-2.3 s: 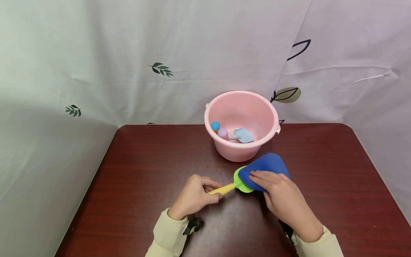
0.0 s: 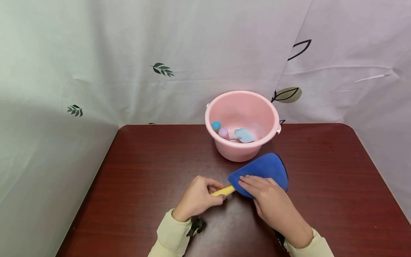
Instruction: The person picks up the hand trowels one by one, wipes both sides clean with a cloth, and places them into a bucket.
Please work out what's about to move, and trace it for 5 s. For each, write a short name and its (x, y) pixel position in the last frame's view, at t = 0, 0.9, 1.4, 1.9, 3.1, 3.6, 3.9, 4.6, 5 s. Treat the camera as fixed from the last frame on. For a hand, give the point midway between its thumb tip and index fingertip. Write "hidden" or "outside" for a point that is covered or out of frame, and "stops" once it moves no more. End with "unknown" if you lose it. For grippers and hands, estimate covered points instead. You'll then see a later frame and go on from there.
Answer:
green trowel with yellow handle: (232, 189) (234, 185) (228, 183) (228, 181) (230, 176) (232, 176) (231, 179) (226, 185) (235, 183)
blue cloth: (261, 174) (268, 172) (275, 170) (275, 168) (268, 171) (261, 174) (256, 176) stops
left hand: (223, 196) (220, 195) (214, 194) (212, 191) (217, 184) (220, 183) (222, 184) (227, 188) (228, 187)
right hand: (243, 190) (260, 181) (273, 172) (275, 170) (268, 173) (260, 178) (249, 182) (241, 192) (248, 186)

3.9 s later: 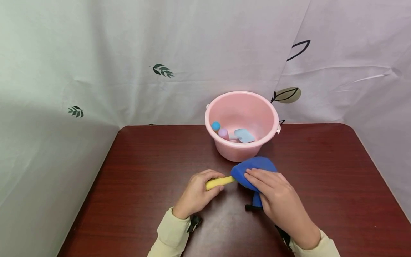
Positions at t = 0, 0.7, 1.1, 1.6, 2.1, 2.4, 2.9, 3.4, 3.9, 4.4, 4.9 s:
green trowel with yellow handle: (231, 179) (226, 185) (234, 183) (236, 182) (230, 177) (230, 176) (233, 176) (229, 180) (231, 179) (233, 177) (220, 176)
blue cloth: (256, 176) (254, 178) (257, 176) (262, 177) (271, 172) (265, 171) (258, 174) (256, 174) (257, 175) (262, 176) (267, 175)
left hand: (222, 184) (226, 187) (228, 187) (225, 187) (218, 183) (217, 182) (221, 182) (225, 183) (225, 183) (222, 182) (205, 183)
right hand: (249, 182) (241, 192) (248, 186) (259, 179) (273, 171) (268, 172) (256, 179) (244, 187) (246, 186) (258, 179) (266, 175)

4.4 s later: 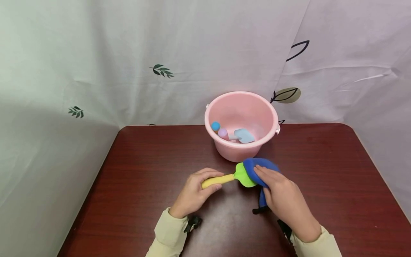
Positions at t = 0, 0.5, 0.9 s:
green trowel with yellow handle: (232, 177) (219, 176) (210, 166)
left hand: (222, 183) (205, 183) (192, 173)
right hand: (258, 179) (266, 175) (266, 176)

